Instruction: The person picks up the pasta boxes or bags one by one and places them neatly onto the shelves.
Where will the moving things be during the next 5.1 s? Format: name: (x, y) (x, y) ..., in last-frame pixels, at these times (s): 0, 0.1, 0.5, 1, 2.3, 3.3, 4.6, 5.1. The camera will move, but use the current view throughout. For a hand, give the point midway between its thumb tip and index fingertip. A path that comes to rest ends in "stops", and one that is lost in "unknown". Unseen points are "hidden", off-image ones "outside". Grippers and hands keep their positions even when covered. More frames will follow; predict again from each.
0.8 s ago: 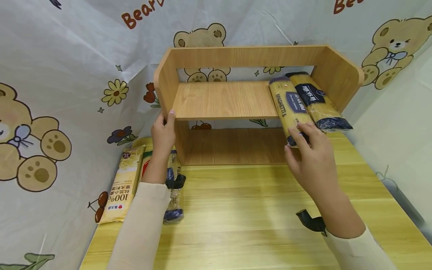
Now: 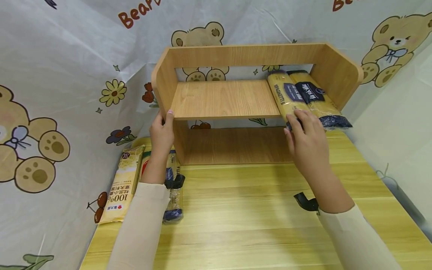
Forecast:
right hand: (286, 122) (286, 121) (286, 121) (293, 120) (352, 73) stops

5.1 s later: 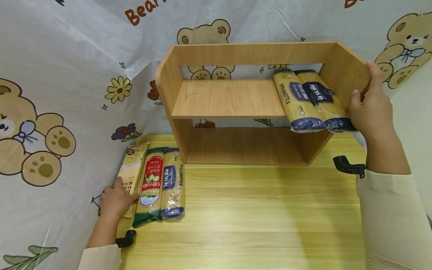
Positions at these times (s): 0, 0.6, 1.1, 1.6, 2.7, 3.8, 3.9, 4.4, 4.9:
yellow 100% pasta bag: (130, 178) (129, 178) (129, 177) (129, 177) (127, 175) (131, 167) (131, 166) (131, 160) (129, 151)
left hand: (124, 187) (122, 184) (122, 182) (122, 183) (120, 182) (125, 175) (125, 174) (124, 171) (121, 171)

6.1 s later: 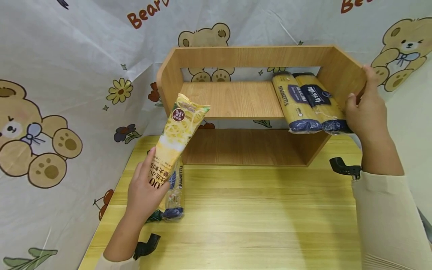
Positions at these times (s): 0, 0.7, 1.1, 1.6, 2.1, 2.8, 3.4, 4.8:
yellow 100% pasta bag: (170, 148) (177, 139) (180, 134) (184, 124) (189, 115) (196, 115) (196, 118) (201, 114)
left hand: (157, 166) (166, 152) (169, 145) (173, 133) (178, 124) (189, 119) (189, 128) (197, 135)

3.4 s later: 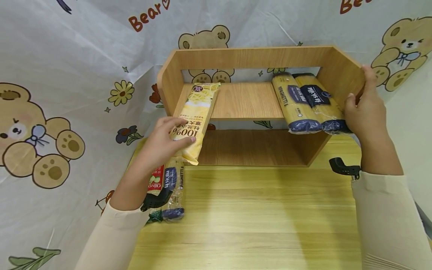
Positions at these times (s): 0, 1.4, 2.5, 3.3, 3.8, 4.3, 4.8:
yellow 100% pasta bag: (196, 119) (201, 115) (209, 114) (228, 112) (243, 110) (256, 109) (268, 107)
left hand: (189, 129) (197, 135) (209, 140) (233, 137) (249, 135) (265, 133) (280, 130)

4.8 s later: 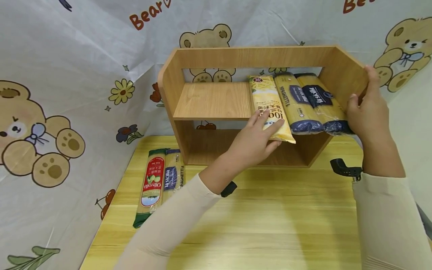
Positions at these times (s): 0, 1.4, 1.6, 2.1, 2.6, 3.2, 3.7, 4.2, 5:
left hand: (282, 131) (264, 127) (253, 129) (228, 135) (211, 143) (195, 161) (182, 172) (159, 180) (147, 189)

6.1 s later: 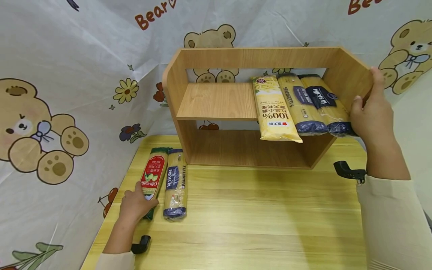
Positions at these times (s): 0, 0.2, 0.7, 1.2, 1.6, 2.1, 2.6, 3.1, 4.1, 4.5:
green and red Olivoila pasta bag: (151, 183) (150, 183) (150, 181) (148, 180) (146, 180) (143, 178) (143, 173) (142, 167) (138, 154) (137, 146)
left hand: (144, 193) (144, 192) (144, 189) (141, 186) (139, 185) (136, 183) (135, 179) (134, 176) (129, 170) (129, 163)

